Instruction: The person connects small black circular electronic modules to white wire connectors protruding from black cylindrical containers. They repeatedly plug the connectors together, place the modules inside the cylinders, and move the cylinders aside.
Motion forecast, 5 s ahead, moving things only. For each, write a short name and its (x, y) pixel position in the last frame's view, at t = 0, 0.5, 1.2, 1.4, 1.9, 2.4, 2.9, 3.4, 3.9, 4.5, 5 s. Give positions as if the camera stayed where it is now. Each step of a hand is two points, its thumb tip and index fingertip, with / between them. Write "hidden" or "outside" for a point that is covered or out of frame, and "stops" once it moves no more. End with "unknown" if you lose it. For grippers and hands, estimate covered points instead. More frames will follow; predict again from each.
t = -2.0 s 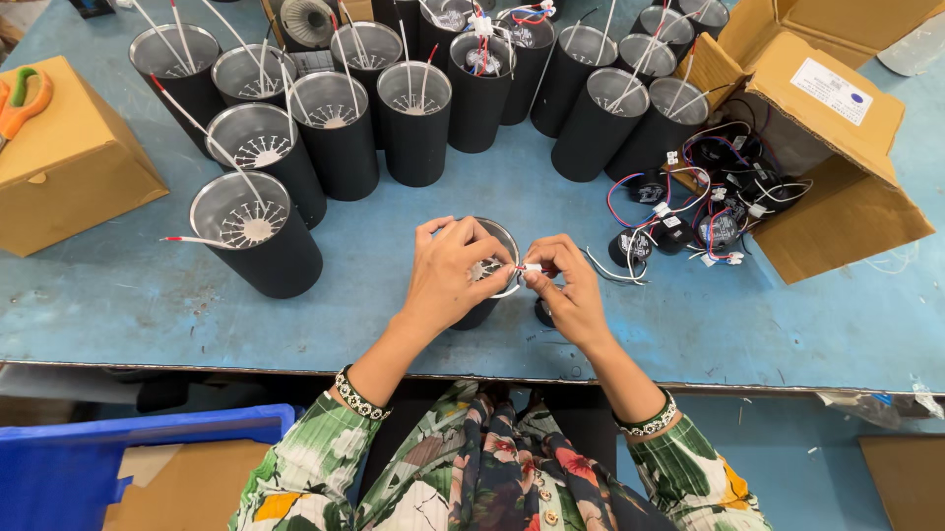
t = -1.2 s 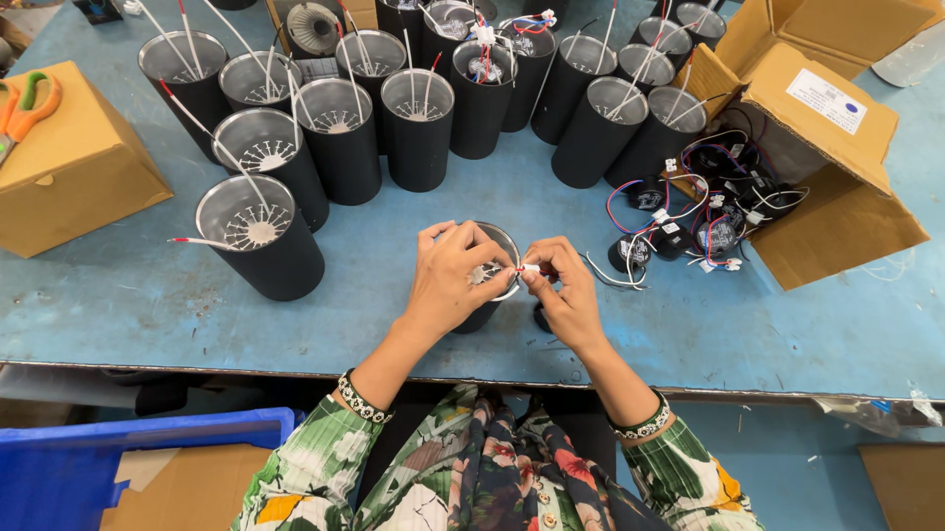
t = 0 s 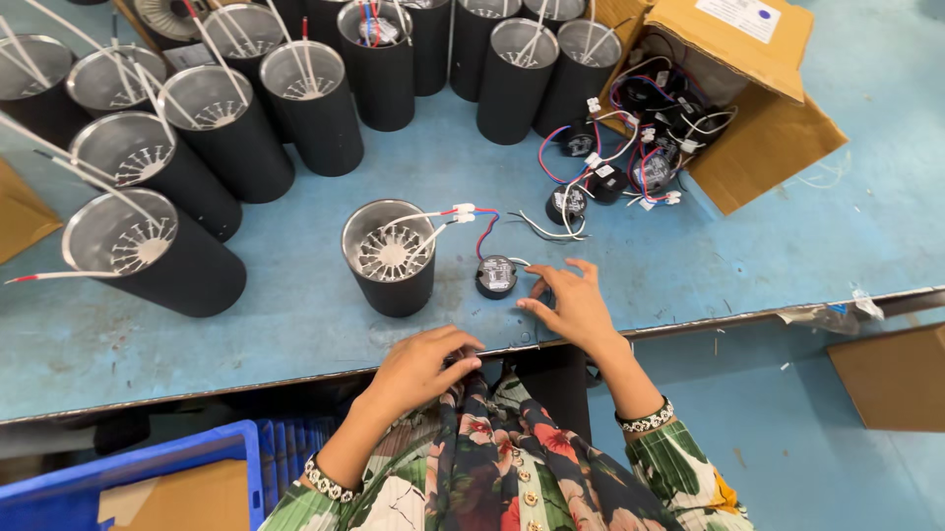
round black wired module: (496, 276) (504, 277) (694, 327) (705, 333) (592, 270) (552, 246) (551, 279) (494, 255) (489, 223) (511, 203) (482, 225)
left hand: (475, 366)/(475, 351) (473, 326)/(480, 321) (612, 313)/(638, 268) (596, 303)/(597, 284) (582, 282)/(562, 276) (547, 301)/(533, 298) (521, 308)/(527, 274) (482, 284)/(493, 175) (478, 280)/(489, 214) (472, 259)/(478, 259) (444, 249)/(435, 235)
right hand: (521, 306)/(528, 272) (512, 304)/(494, 254) (750, 323)/(665, 292) (763, 331)/(683, 297) (556, 303)/(613, 251) (547, 287)/(568, 219) (546, 329)/(559, 250) (512, 307)/(515, 214) (503, 276)/(506, 182) (533, 257)/(508, 143) (516, 247)/(453, 203)

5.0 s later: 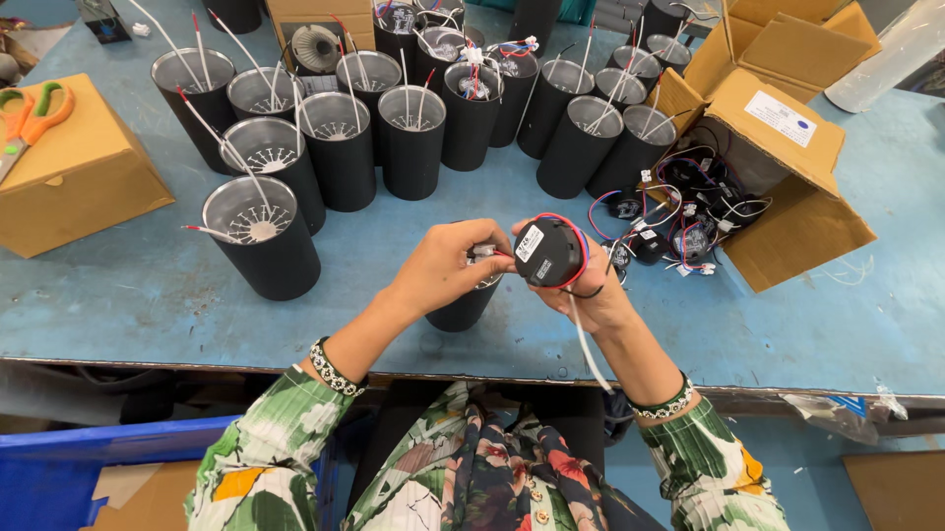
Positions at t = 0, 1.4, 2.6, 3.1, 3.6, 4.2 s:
round black wired module: (548, 252) (500, 262) (467, 251) (474, 258) (486, 253) (486, 257)
left hand: (513, 265)/(506, 253) (488, 205)/(477, 228) (459, 255)/(491, 206) (467, 262)/(468, 243) (466, 242)/(476, 225) (477, 272)/(469, 238)
right hand: (584, 268)/(523, 231) (533, 268)/(510, 229) (519, 273)/(515, 213) (507, 264)/(499, 240) (506, 267)/(495, 234) (503, 263)/(489, 242)

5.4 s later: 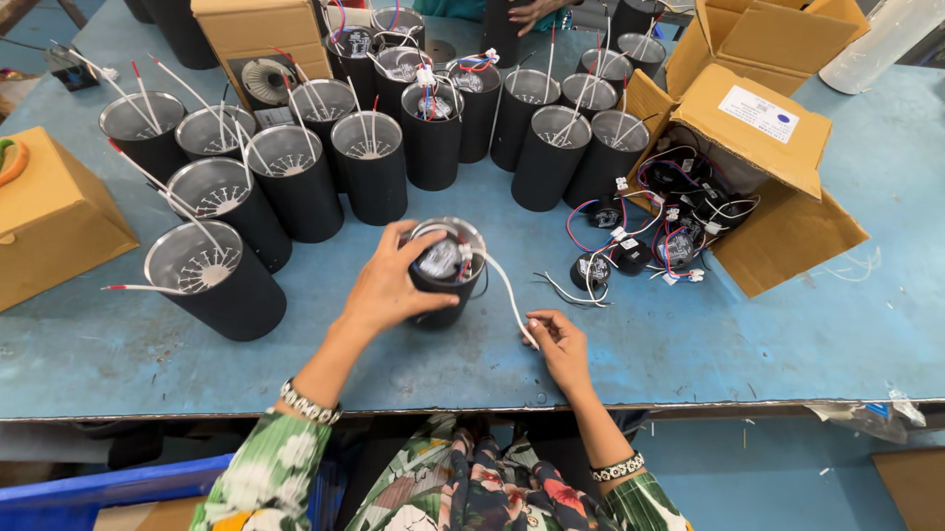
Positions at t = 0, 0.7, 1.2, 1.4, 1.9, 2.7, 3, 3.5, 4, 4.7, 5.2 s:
black cylindrical housing: (443, 274) (475, 167) (482, 153) (485, 137) (481, 99) (476, 116) stops
round black wired module: (440, 258) (478, 139) (480, 122) (482, 106) (479, 71) (474, 89) stops
black cylindrical housing: (371, 167) (371, 167) (371, 167) (371, 167) (371, 167) (371, 167) (374, 175) (453, 292) (458, 310) stops
left hand: (450, 304)/(439, 236) (492, 185)/(471, 128) (492, 179)/(503, 143) (491, 148)/(504, 122) (493, 98)/(492, 87) (371, 242)/(366, 223) (382, 186)/(372, 168) (435, 324)/(428, 309) (371, 334)/(368, 322) (410, 359)/(412, 353) (418, 361)/(417, 357)
right hand: (533, 325)/(529, 317) (533, 326)/(529, 321) (526, 326)/(524, 323) (527, 327)/(525, 324) (531, 327)/(530, 327) (524, 331)/(524, 331) (532, 332)/(532, 331) (527, 334)/(526, 331) (544, 392)/(537, 389) outside (579, 304)/(605, 300)

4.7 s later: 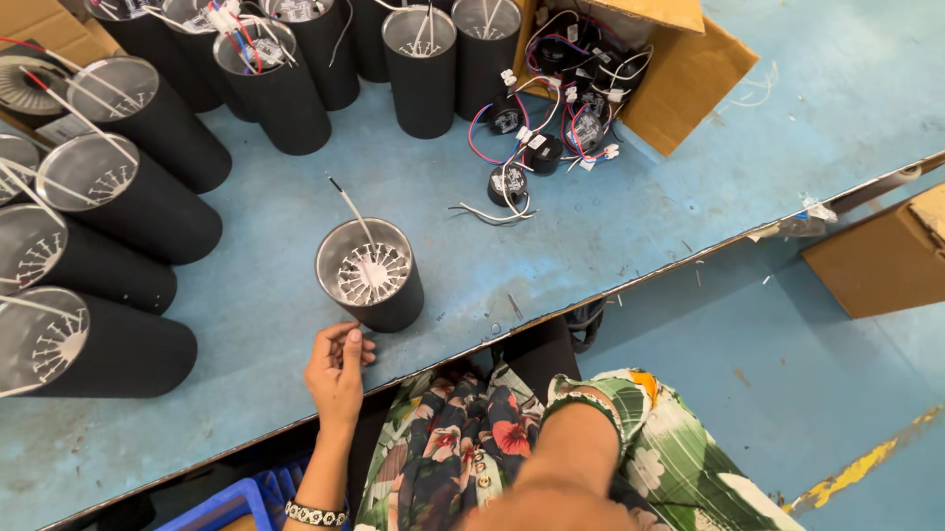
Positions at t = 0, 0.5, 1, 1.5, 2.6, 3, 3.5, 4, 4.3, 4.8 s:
round black wired module: (542, 152) (542, 152) (567, 184) (581, 244) (581, 244) (581, 244) (581, 244) (546, 244) (469, 281) (460, 290)
left hand: (356, 333)/(356, 325) (364, 332)/(363, 327) (372, 329)/(370, 327) (374, 329)/(372, 327) (385, 332)/(382, 331) (386, 330)/(383, 330) (392, 334)/(389, 333) (383, 327)/(384, 325) (318, 296)/(320, 289) (380, 252)/(381, 243)
right hand: (536, 524)/outside (508, 218)/(533, 205) (572, 255)/(576, 253) (661, 202)/(676, 197) (542, 227)/(539, 205) (565, 175)/(570, 177) (519, 173)/(533, 157) (514, 152)/(499, 141) (473, 217)/(444, 210) (454, 207)/(441, 223)

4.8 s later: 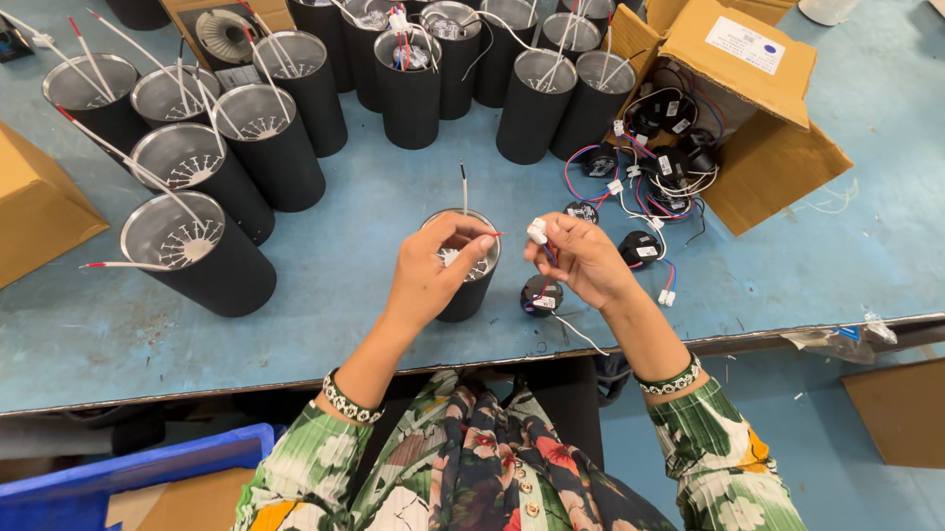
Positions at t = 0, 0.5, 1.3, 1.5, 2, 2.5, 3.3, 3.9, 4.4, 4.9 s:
left hand: (488, 240)/(488, 233) (495, 252)/(490, 244) (495, 256)/(488, 250) (495, 256)/(487, 251) (491, 249)/(485, 241) (463, 181)/(462, 175) (503, 254)/(500, 245) (504, 255)/(499, 247) (505, 254)/(499, 246) (501, 245)/(498, 228)
right hand: (552, 222)/(534, 234) (526, 258)/(518, 254) (516, 265)/(516, 261) (513, 264)/(513, 260) (513, 258)/(506, 255) (521, 256)/(518, 243) (529, 259)/(525, 250) (520, 255)/(521, 243) (520, 252)/(518, 245) (567, 257)/(572, 229)

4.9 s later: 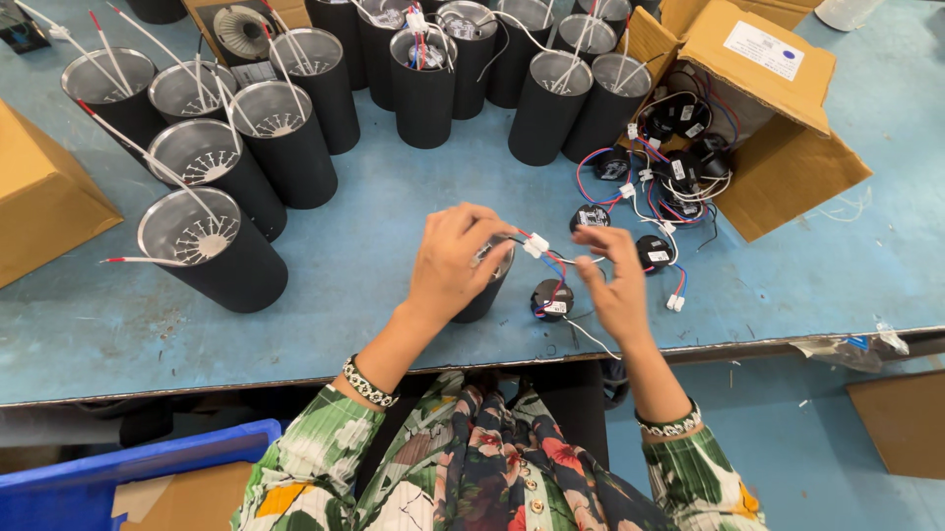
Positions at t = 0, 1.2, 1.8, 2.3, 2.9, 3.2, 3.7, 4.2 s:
round black wired module: (552, 299) (647, 343) (651, 280) (566, 263) (554, 290) (534, 271) (507, 260) (498, 246)
left hand: (512, 247)/(510, 230) (595, 299)/(601, 286) (583, 317)/(583, 304) (575, 318)/(573, 305) (540, 268)/(548, 247) (506, 250)/(522, 227) (476, 233)/(489, 216) (511, 279)/(488, 208)
right hand: (578, 259)/(583, 232) (686, 319)/(618, 299) (702, 289)/(636, 255) (579, 253)/(550, 255) (586, 263)/(540, 259) (559, 257)/(528, 240) (520, 275)/(502, 229) (514, 259)/(508, 215)

